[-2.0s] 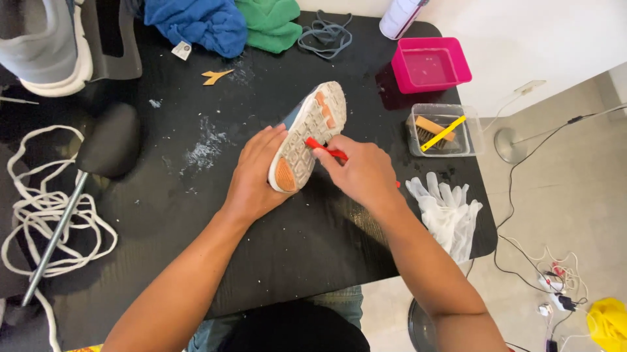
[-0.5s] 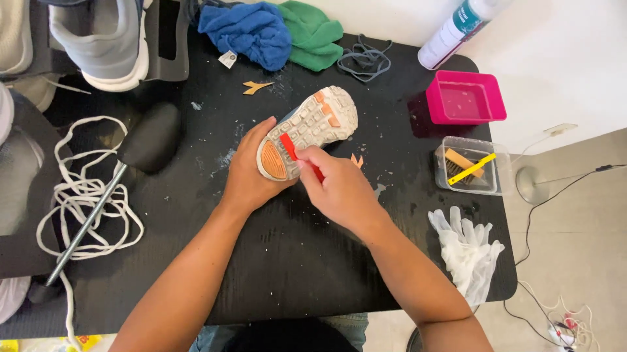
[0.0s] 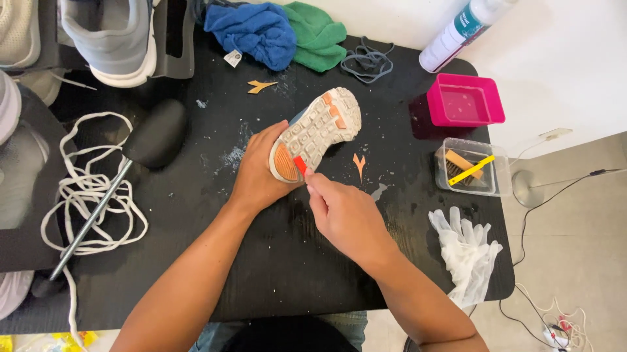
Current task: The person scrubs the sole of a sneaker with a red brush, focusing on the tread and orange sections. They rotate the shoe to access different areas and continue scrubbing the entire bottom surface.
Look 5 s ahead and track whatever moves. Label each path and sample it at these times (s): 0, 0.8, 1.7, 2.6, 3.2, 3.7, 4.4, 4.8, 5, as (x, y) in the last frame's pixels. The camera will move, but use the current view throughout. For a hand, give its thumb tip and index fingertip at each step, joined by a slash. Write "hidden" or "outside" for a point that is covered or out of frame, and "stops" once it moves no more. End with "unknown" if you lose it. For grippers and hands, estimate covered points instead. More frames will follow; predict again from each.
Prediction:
blue sneaker with white and orange sole: (313, 134) (319, 132) (323, 139) (326, 140) (327, 141) (328, 141) (328, 142) (337, 144) (332, 142)
red brush: (315, 186) (312, 166) (325, 198) (313, 172) (319, 189) (311, 173) (317, 190) (313, 158) (316, 183)
left hand: (310, 179)/(286, 126) (315, 178)/(292, 128) (316, 184)/(296, 134) (318, 184)/(296, 135) (321, 186)/(299, 136) (320, 183)/(300, 136) (322, 184)/(300, 136) (323, 190)/(311, 142) (318, 183)/(304, 135)
right hand: (316, 192)/(305, 189) (307, 166)/(301, 169) (322, 201)/(312, 202) (314, 182)/(308, 182) (319, 198)/(308, 194) (312, 185)/(306, 181) (320, 202)/(311, 197) (315, 168)/(307, 162) (320, 198)/(308, 186)

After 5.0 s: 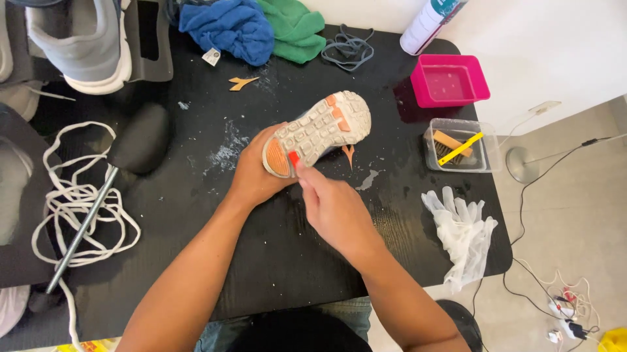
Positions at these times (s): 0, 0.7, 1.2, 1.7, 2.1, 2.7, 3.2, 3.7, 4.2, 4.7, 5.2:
blue sneaker with white and orange sole: (316, 132) (319, 137) (319, 133) (313, 112) (310, 109) (309, 102) (307, 98) (308, 105) (291, 113) (266, 134) (265, 139)
red brush: (303, 174) (332, 177) (315, 164) (356, 125) (361, 87) (364, 87) (311, 123) (341, 101) (379, 91) (300, 136) (307, 135)
left hand: (306, 175)/(288, 127) (305, 179)/(285, 123) (308, 173)/(291, 127) (291, 155)/(286, 97) (291, 150)/(284, 98) (299, 146)/(285, 95) (295, 144)/(278, 93) (298, 146)/(286, 96) (265, 122)/(241, 81) (241, 86)/(259, 84) (252, 107)/(254, 81)
right hand: (309, 188)/(296, 178) (329, 186)/(320, 164) (306, 165)/(299, 153) (356, 122)/(338, 107) (361, 93)/(359, 109) (356, 82)/(353, 77) (294, 123)/(297, 119) (329, 104)/(333, 102) (361, 102)/(371, 91) (291, 144)/(303, 132) (312, 149)/(302, 125)

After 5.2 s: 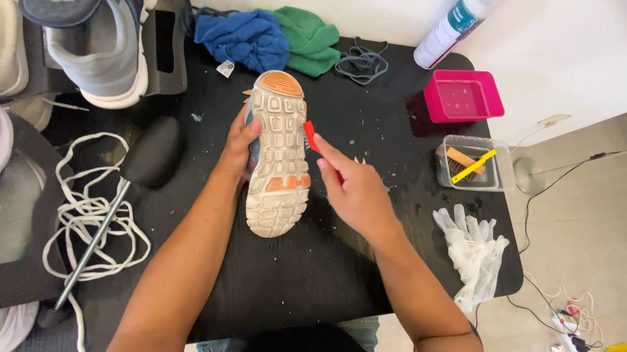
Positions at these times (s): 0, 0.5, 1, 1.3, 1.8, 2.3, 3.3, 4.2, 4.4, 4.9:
blue sneaker with white and orange sole: (277, 154) (273, 154) (267, 152) (283, 158) (306, 180) (308, 186) (301, 175) stops
red brush: (322, 154) (303, 175) (297, 173) (316, 179) (331, 175) (337, 205) (334, 191) (330, 183) (325, 167) (327, 177)
left hand: (266, 122)/(268, 94) (263, 121)/(256, 93) (255, 124)/(241, 84) (273, 132)/(264, 93) (285, 131)/(280, 94) (306, 122)/(319, 124) (285, 110)/(297, 104) (283, 109)/(298, 102) (287, 111)/(304, 104) (288, 112)/(303, 106)
right hand: (327, 167)/(317, 142) (304, 193)/(294, 184) (299, 192)/(292, 180) (318, 195)/(310, 189) (332, 194)/(325, 177) (341, 222)/(333, 203) (343, 206)/(330, 199) (336, 196)/(327, 195) (328, 179)/(321, 171) (332, 189)/(325, 182)

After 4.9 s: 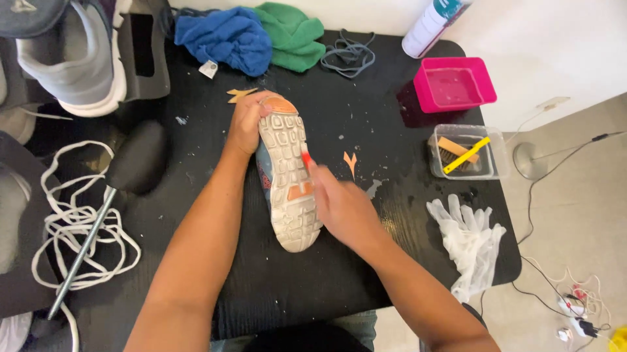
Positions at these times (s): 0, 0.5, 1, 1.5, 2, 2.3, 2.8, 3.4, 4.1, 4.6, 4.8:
red brush: (313, 174) (323, 193) (351, 168) (302, 168) (298, 154) (292, 158) (298, 177) (297, 177) (284, 158) (290, 160) (298, 158)
left hand: (273, 110)/(288, 103) (278, 110)/(290, 104) (268, 107)/(286, 96) (241, 83)/(288, 104) (244, 85)/(287, 109) (242, 84)/(283, 107) (262, 86)/(285, 110) (267, 89)/(286, 111) (269, 90)/(279, 121) stops
right hand: (319, 186)/(313, 179) (331, 209)/(318, 194) (361, 185)/(356, 166) (303, 182)/(300, 174) (299, 166)/(298, 164) (293, 169)/(292, 163) (301, 193)/(295, 186) (301, 194)/(297, 184) (289, 176)/(286, 164) (294, 180)/(290, 168) (301, 170)/(297, 164)

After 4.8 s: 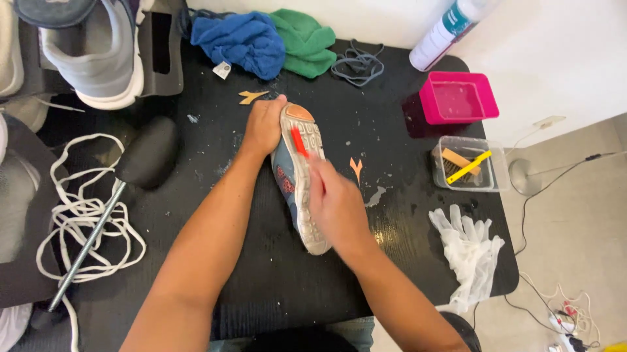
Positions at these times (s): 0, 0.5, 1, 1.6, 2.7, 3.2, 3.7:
red brush: (309, 160) (301, 133) (303, 155) (333, 221) (510, 183) (366, 169) (312, 192)
left hand: (281, 96)/(287, 125) (280, 99)/(283, 126) (283, 99)/(285, 126) (279, 97)/(273, 120) (282, 103)/(303, 115) (291, 113)/(304, 120) (258, 92)/(300, 117)
right hand: (311, 173)/(308, 167) (306, 143)/(301, 135) (308, 167)/(305, 159) (342, 241)/(333, 227) (505, 189)/(507, 182) (374, 180)/(371, 171) (314, 206)/(309, 195)

